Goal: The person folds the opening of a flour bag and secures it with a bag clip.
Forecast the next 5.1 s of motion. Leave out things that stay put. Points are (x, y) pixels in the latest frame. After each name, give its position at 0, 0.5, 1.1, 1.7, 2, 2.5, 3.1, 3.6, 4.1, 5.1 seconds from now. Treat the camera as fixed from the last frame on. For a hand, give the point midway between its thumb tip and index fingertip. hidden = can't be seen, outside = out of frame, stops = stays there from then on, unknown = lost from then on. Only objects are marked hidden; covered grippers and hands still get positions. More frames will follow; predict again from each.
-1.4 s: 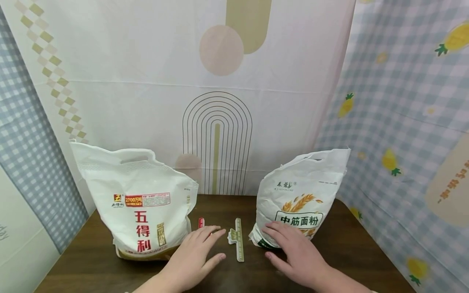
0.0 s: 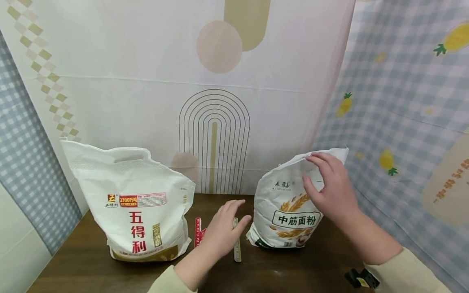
left hand: (250, 208) (259, 193) (267, 184) (266, 185) (267, 187) (267, 187) (263, 180) (271, 186) stops
right hand: (307, 168) (307, 155) (306, 157) (308, 158) (308, 157) (315, 159) (315, 160) (315, 161) (323, 156) (296, 175)

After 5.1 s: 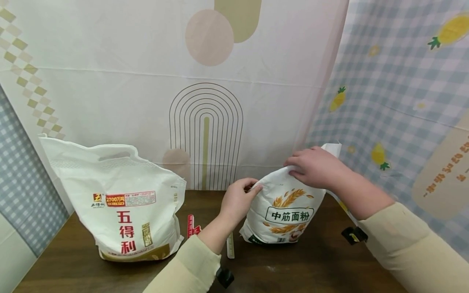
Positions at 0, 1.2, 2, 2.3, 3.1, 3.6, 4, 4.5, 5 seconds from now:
olive-green and white bag clip: (230, 245) (230, 245) (230, 245) (230, 245) (230, 245) (230, 245) (233, 237) stops
left hand: (264, 185) (263, 185) (264, 186) (262, 186) (241, 198) (229, 222) (226, 230) (227, 233) (229, 228)

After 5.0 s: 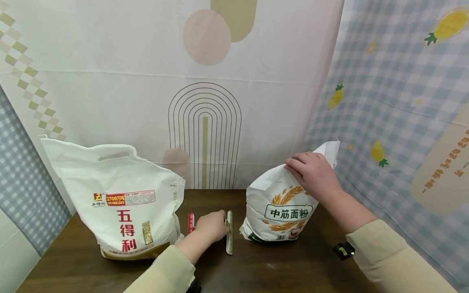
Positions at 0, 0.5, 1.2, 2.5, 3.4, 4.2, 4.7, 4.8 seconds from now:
olive-green and white bag clip: (229, 232) (225, 229) (223, 218) (229, 211) (231, 193) (246, 185) (249, 183) (250, 182)
left hand: (229, 226) (228, 224) (224, 212) (228, 209) (232, 194) (246, 187) (250, 184) (252, 184)

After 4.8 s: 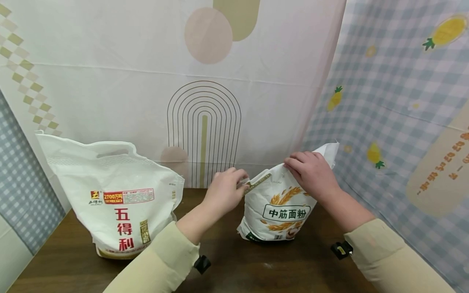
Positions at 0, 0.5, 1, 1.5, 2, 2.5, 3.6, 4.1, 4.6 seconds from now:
olive-green and white bag clip: (254, 182) (265, 177) (266, 177) (265, 179) stops
left hand: (251, 184) (260, 179) (262, 177) (262, 178) (263, 178) (263, 178) (263, 177) (254, 178) (235, 196)
right hand: (286, 165) (285, 165) (285, 164) (285, 164) (286, 165) (286, 165) (285, 163) (283, 160) (263, 183)

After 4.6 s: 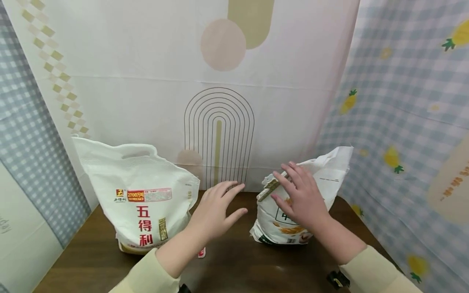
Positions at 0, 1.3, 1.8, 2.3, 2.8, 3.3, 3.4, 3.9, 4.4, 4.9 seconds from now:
left hand: (247, 197) (191, 198) (160, 167) (145, 151) (149, 149) (150, 149) (149, 149) (149, 150) (157, 153) (150, 161)
right hand: (275, 185) (235, 228) (221, 215) (204, 202) (193, 190) (192, 190) (192, 191) (191, 190) (188, 190) (187, 193)

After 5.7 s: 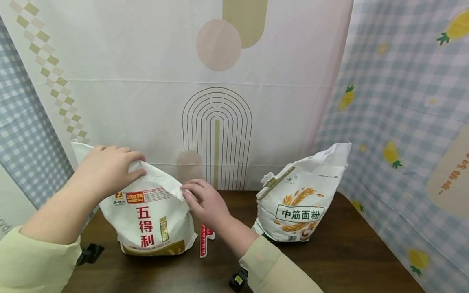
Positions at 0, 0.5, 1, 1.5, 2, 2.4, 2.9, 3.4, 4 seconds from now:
right hand: (184, 191) (183, 191) (184, 192) (185, 191) (185, 191) (189, 190) (201, 198) (214, 219) (212, 230)

